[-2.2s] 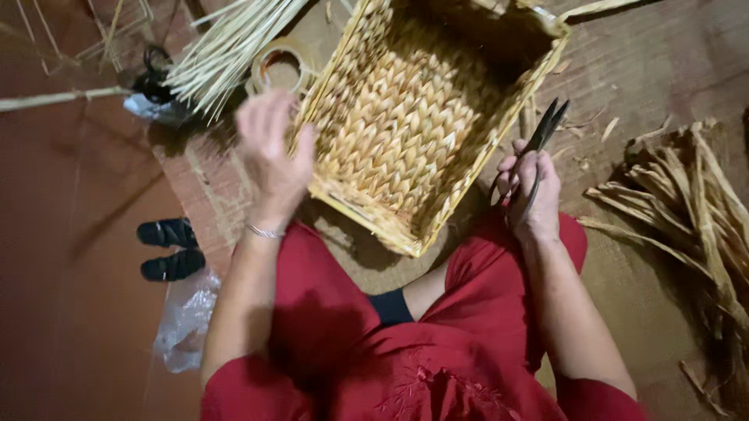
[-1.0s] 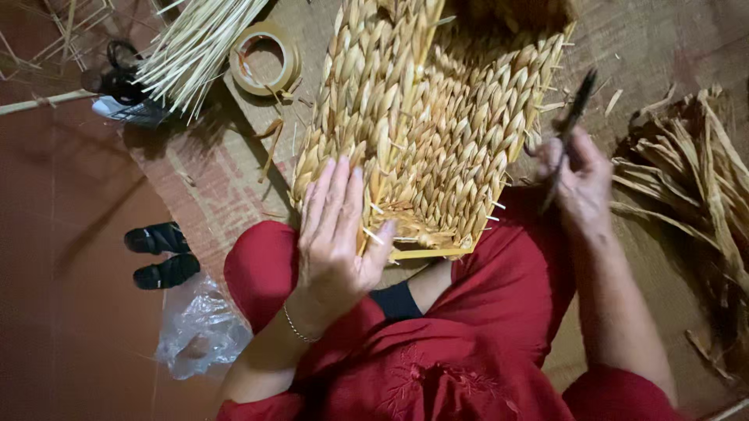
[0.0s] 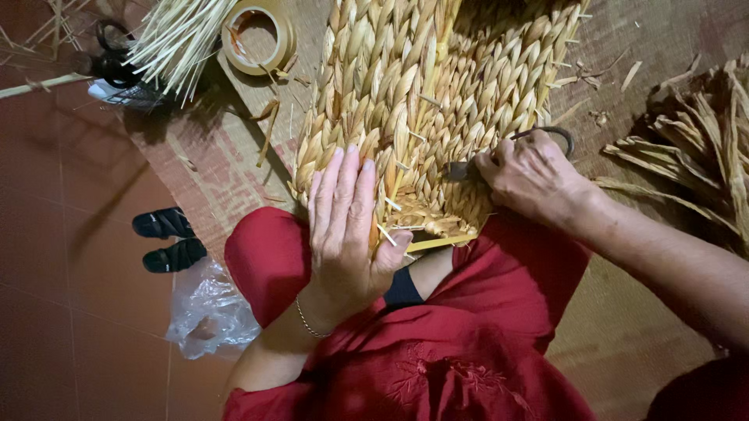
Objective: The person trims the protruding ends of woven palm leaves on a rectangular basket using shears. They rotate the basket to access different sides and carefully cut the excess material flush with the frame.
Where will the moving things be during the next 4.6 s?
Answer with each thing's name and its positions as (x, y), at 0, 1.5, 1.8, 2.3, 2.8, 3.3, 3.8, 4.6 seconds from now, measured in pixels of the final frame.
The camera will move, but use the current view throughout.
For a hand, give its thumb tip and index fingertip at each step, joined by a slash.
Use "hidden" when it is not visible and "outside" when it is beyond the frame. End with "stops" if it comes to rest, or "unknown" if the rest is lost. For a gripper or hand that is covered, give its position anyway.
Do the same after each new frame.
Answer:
rectangular woven basket: (431, 108) (432, 110) (429, 110) (430, 108) (436, 109) (430, 97) (427, 98) (433, 140)
black metal shears: (503, 164) (491, 169) (497, 176) (490, 172) (479, 190) (555, 59) (554, 56) (519, 244)
left hand: (407, 231)/(365, 162) (404, 232)/(366, 166) (403, 231)/(364, 166) (401, 232)/(365, 166) (400, 231)/(362, 168) (400, 231)/(363, 169) (391, 230)/(357, 167) (356, 234)/(338, 179)
right hand: (504, 167)/(489, 149) (487, 179)/(485, 160) (500, 186)/(489, 159) (489, 181)/(470, 149) (476, 210)/(474, 167) (545, 83)/(544, 29) (571, 60)/(544, 22) (546, 254)/(505, 224)

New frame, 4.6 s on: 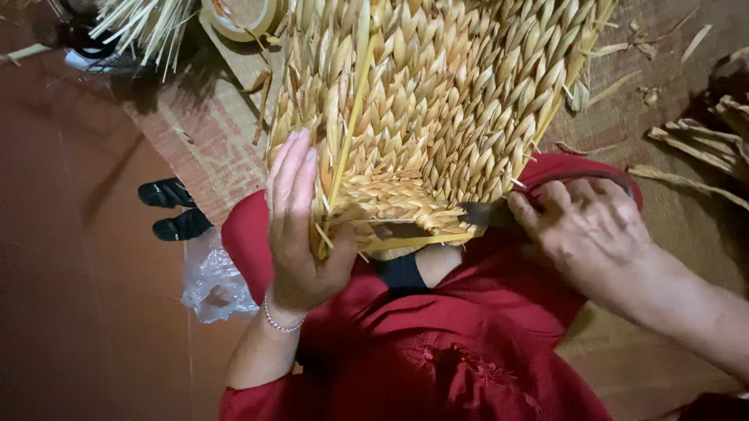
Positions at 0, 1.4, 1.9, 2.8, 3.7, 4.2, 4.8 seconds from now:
rectangular woven basket: (427, 105) (429, 109) (425, 109) (386, 99) (424, 111) (408, 117) (425, 108)
black metal shears: (527, 215) (496, 229) (494, 191) (575, 57) (599, 225) (562, 221) (495, 239)
left hand: (341, 215)/(313, 155) (388, 228)/(352, 175) (340, 223)/(309, 166) (292, 190)/(272, 142) (425, 213)/(424, 222) (410, 216)/(407, 224) (411, 198)/(397, 210)
right hand: (556, 227)/(513, 192) (517, 246)/(514, 235) (485, 240)/(484, 161) (537, 67)/(564, 39) (578, 262)/(586, 195) (548, 262)/(549, 184) (534, 249)/(544, 256)

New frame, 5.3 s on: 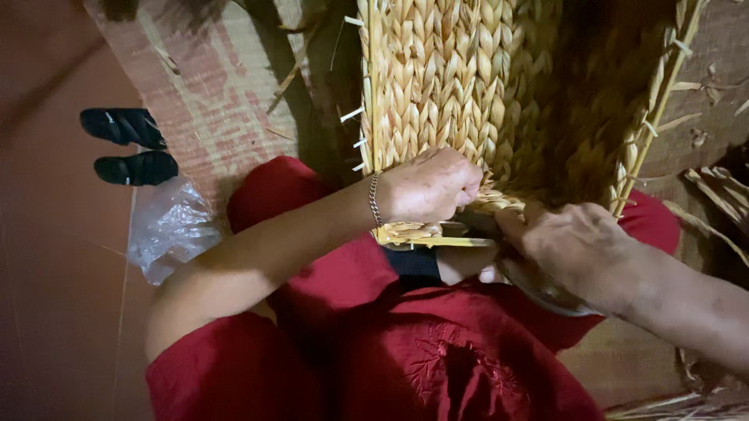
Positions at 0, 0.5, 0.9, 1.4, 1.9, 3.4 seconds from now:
rectangular woven basket: (515, 96) (524, 99) (506, 98) (511, 95) (516, 92) (506, 21)
black metal shears: (515, 240) (567, 265) (594, 262) (541, 236) (521, 227) (722, 59)
left hand: (449, 197)/(456, 201) (443, 170)/(463, 157) (463, 198)/(458, 198) (459, 199)/(457, 195) (466, 200)/(463, 195) (354, 86)/(341, 2)
right hand: (513, 260)/(553, 266) (578, 316)/(597, 266) (601, 298)/(605, 228) (559, 288)/(588, 273) (524, 247)/(555, 247) (674, 81)/(719, 37)

